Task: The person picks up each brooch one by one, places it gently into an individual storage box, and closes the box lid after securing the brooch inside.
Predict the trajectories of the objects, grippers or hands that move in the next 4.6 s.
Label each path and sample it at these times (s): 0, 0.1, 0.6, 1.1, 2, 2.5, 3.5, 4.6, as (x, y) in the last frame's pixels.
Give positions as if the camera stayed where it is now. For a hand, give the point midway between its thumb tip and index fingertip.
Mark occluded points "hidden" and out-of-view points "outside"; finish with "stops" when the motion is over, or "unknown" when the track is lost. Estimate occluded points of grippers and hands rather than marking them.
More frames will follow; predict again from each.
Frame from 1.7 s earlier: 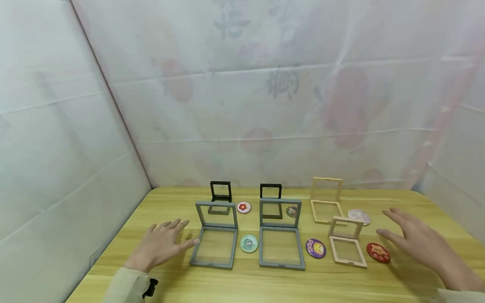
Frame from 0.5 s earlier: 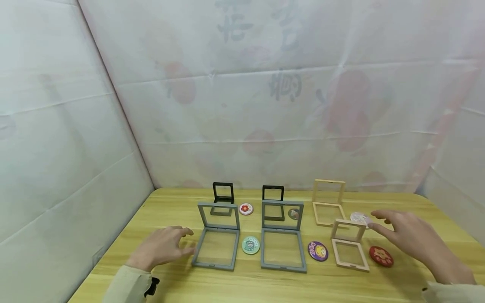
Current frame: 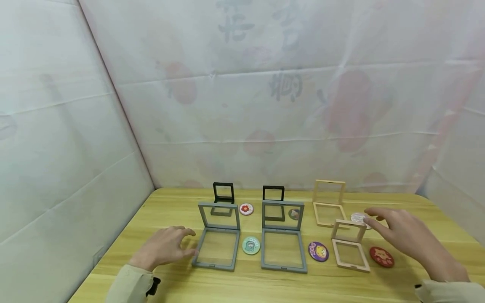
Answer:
left hand: (198, 250) (197, 252) (198, 256) (197, 257) (202, 256) (202, 262) stops
right hand: (370, 220) (366, 220) (350, 215) (337, 217) (315, 220) (304, 222) (277, 230) (261, 246)

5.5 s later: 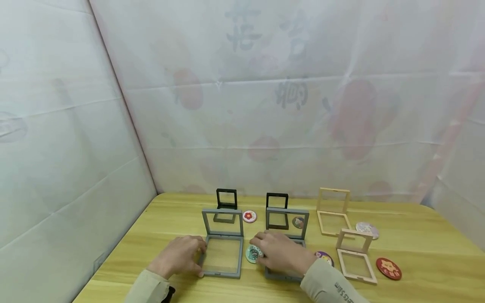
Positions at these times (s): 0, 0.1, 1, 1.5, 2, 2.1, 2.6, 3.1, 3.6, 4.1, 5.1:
mint green round brooch: (254, 254) (254, 254) (252, 255) (252, 255) (252, 255) (252, 254) (252, 254) (252, 255) (251, 254) (249, 253) (244, 250)

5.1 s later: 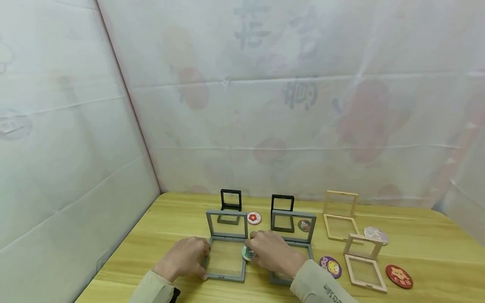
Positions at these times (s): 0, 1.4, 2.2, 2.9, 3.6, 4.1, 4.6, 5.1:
mint green round brooch: (249, 253) (239, 257) (234, 258) (227, 257) stops
left hand: (209, 274) (208, 276) (208, 275) (208, 275) (208, 275) (212, 265) (208, 248) (207, 236)
right hand: (253, 260) (243, 264) (241, 266) (234, 264) (230, 265) (231, 251) (239, 247) (249, 241)

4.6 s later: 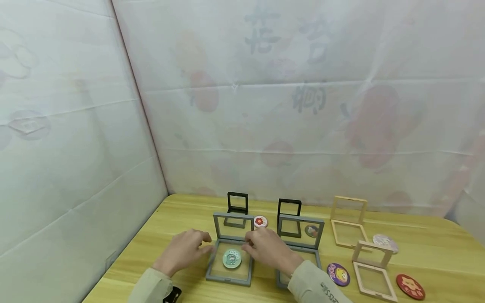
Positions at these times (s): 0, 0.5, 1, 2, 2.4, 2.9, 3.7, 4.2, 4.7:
left hand: (215, 250) (214, 238) (214, 231) (213, 219) (215, 217) (217, 218) (220, 226) (217, 231) (219, 236)
right hand: (246, 250) (256, 245) (263, 240) (256, 222) (256, 219) (255, 219) (251, 226) (250, 234) (249, 241)

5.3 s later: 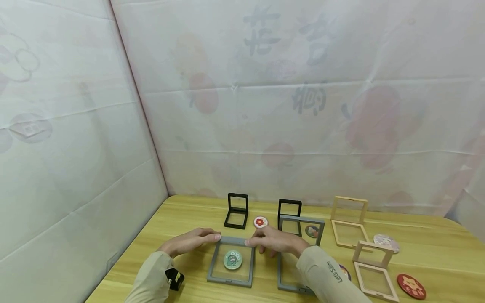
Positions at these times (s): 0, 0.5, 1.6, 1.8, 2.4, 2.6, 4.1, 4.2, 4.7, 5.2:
left hand: (222, 239) (222, 242) (221, 250) (220, 251) (219, 254) (220, 255) (220, 261) stops
right hand: (250, 247) (251, 249) (250, 254) (251, 256) (250, 258) (251, 259) (250, 267) (250, 268) (250, 270) (249, 272)

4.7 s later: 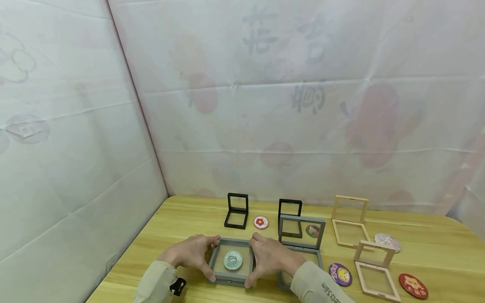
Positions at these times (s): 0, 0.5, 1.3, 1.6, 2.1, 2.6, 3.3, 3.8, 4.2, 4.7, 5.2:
left hand: (220, 261) (219, 262) (220, 264) (219, 263) (219, 261) (219, 262) (226, 262) (235, 253) (240, 260) (248, 261) (254, 262)
right hand: (250, 270) (249, 273) (249, 275) (248, 274) (249, 273) (248, 272) (247, 268) (252, 261) (261, 258) (268, 259) (274, 252)

